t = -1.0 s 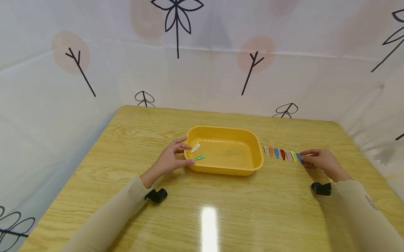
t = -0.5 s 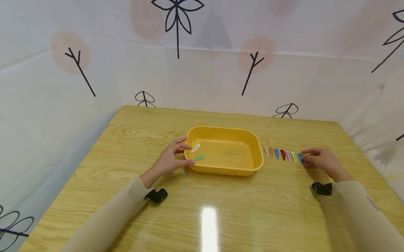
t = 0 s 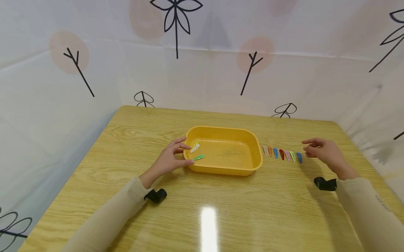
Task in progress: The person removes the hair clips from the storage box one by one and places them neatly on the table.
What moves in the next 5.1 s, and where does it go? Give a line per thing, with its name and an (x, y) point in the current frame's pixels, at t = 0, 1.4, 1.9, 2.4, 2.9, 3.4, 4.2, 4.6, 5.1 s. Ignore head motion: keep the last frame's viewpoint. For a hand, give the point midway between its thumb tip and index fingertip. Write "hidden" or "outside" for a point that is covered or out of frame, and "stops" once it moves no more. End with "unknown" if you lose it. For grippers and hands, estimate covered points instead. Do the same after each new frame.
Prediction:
right hand: (310, 145) (275, 129) (258, 127) (240, 128) (224, 137) (214, 150) (209, 152) (208, 153) (206, 154)

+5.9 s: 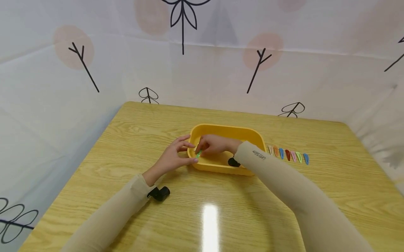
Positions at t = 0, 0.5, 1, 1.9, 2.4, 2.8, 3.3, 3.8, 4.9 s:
green hair clip: (198, 155) (204, 157) (205, 156) (204, 152) (205, 150) (207, 144) (210, 134) (222, 129) (262, 132)
right hand: (205, 154) (207, 155) (209, 156) (210, 153) (211, 151) (212, 145) (214, 135) (227, 130) (266, 134)

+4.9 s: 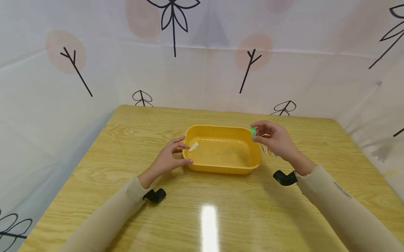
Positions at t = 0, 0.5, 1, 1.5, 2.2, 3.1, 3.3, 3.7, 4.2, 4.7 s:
green hair clip: (253, 131) (269, 135) (284, 139) (297, 144) (307, 152) (306, 156) stops
right hand: (257, 133) (274, 135) (288, 139) (302, 145) (312, 153) (312, 156) (312, 156) (313, 155) (313, 150) (305, 141)

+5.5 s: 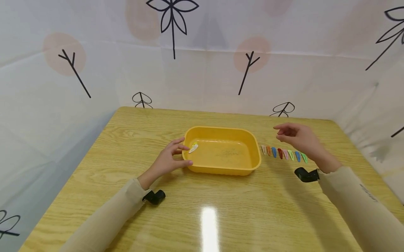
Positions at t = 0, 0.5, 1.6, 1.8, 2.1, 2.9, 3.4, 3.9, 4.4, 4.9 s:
white hair clip: (193, 148) (193, 148) (193, 148) (193, 148) (193, 148) (194, 149) (197, 149) (197, 149) (198, 148) (198, 140)
right hand: (282, 133) (265, 129) (222, 132) (218, 133) (210, 138) (200, 148) (202, 150) (202, 150) (204, 148) (204, 140)

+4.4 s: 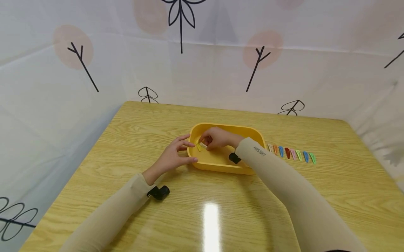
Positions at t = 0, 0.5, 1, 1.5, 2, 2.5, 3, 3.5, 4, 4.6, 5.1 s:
white hair clip: (203, 146) (204, 137) (211, 126) (224, 124) (238, 126) (252, 131) (265, 135) (278, 138) (293, 141) (310, 145) (319, 152)
right hand: (209, 146) (210, 138) (216, 127) (229, 125) (243, 127) (258, 132) (270, 135) (283, 139) (297, 142) (316, 146) (326, 152)

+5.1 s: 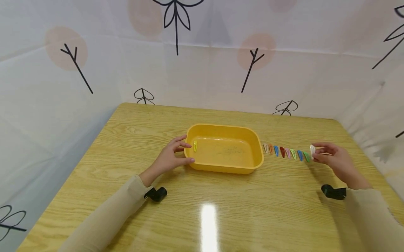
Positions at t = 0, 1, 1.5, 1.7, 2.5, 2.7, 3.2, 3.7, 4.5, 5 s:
right hand: (319, 150) (320, 156) (319, 156) (319, 156) (321, 147) (319, 145) (311, 140) (299, 136) (276, 130) (261, 129)

